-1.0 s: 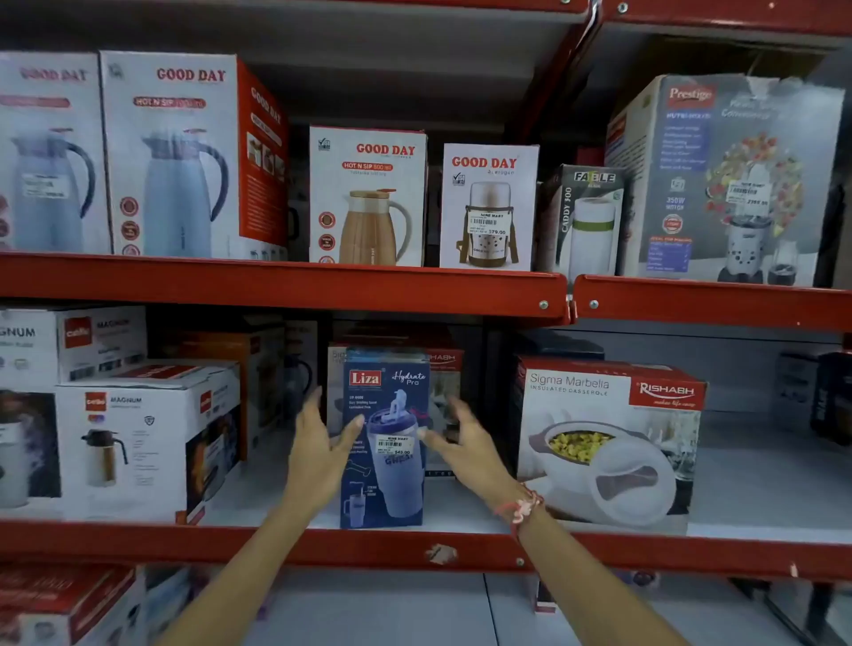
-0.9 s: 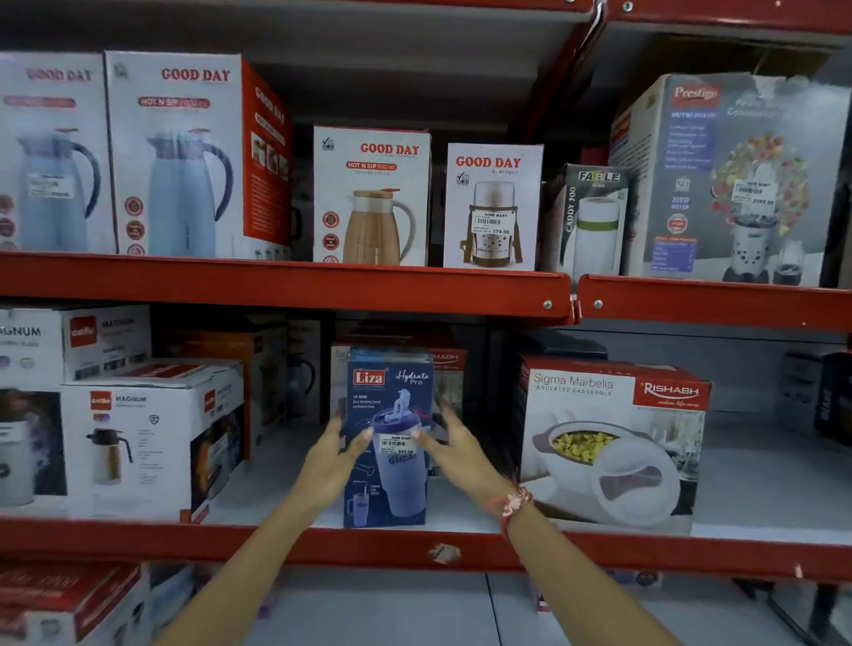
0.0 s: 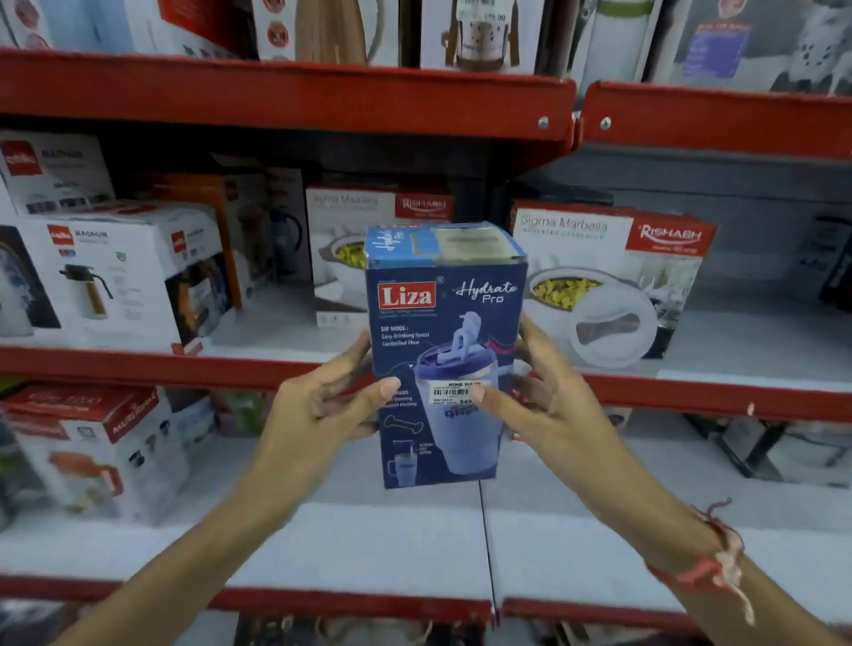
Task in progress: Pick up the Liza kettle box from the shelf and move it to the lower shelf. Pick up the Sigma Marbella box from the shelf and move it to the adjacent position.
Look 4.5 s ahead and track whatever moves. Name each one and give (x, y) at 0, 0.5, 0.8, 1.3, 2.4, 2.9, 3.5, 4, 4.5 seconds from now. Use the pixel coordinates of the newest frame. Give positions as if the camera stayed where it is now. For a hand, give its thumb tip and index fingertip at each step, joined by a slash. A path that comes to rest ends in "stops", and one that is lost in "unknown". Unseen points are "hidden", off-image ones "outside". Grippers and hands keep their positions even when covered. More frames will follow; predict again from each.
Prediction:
blue Liza Hydrate Pro box: (443, 357) (461, 477) (469, 501) (456, 497) (459, 486) stops
white and red Sigma Marbella casserole box: (606, 289) (606, 289) (606, 289) (606, 289) (606, 289) (581, 268) (488, 273) (409, 271) (363, 279)
left hand: (388, 389)/(380, 327) (413, 510)/(411, 459) (429, 535)/(423, 490) (427, 536)/(413, 493) (538, 294)/(490, 274) (509, 283)/(491, 257) (375, 302)/(384, 278) (328, 286)/(330, 263) (298, 286)/(304, 277)
right hand: (476, 391)/(495, 298) (483, 507)/(505, 447) (485, 534)/(503, 481) (471, 533)/(492, 490) (646, 291)/(698, 276) (651, 275)/(650, 259) (604, 296)/(603, 245) (503, 288)/(509, 243) (436, 297)/(451, 261)

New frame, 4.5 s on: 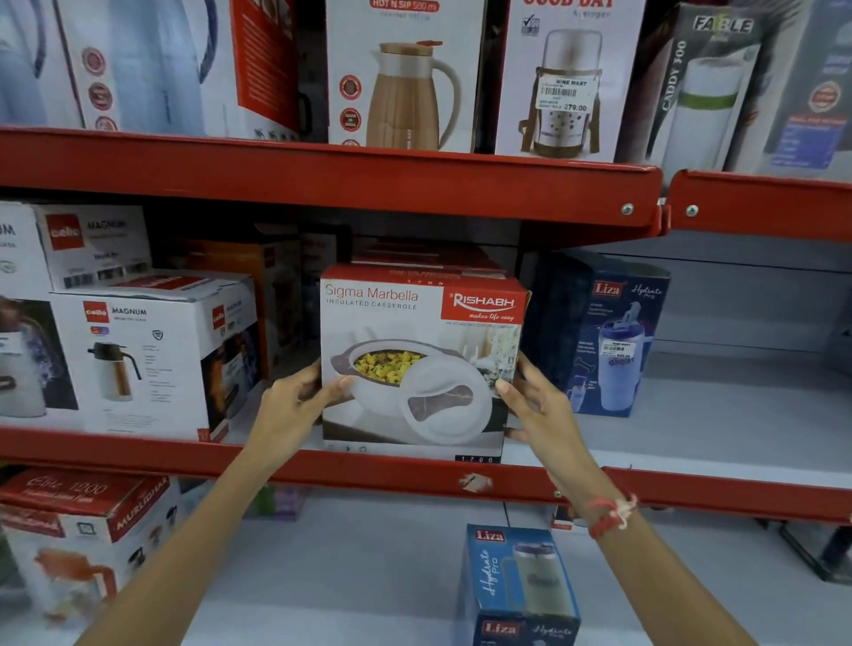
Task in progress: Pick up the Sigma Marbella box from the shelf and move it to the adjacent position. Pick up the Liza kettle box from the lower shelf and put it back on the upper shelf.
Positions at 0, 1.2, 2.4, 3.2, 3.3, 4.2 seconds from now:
blue Liza Hydrate Pro box: (519, 593) (519, 593) (633, 552) (696, 406) (695, 384) (657, 378)
left hand: (350, 374)/(353, 361) (410, 514)/(393, 483) (584, 574)/(567, 522) (653, 429)/(638, 384) (654, 406)/(637, 365) (660, 381)/(622, 353)
right hand: (497, 385)/(510, 344) (560, 509)/(553, 491) (707, 594)/(698, 509) (771, 429)/(764, 370) (762, 406)/(763, 352) (700, 377)/(698, 349)

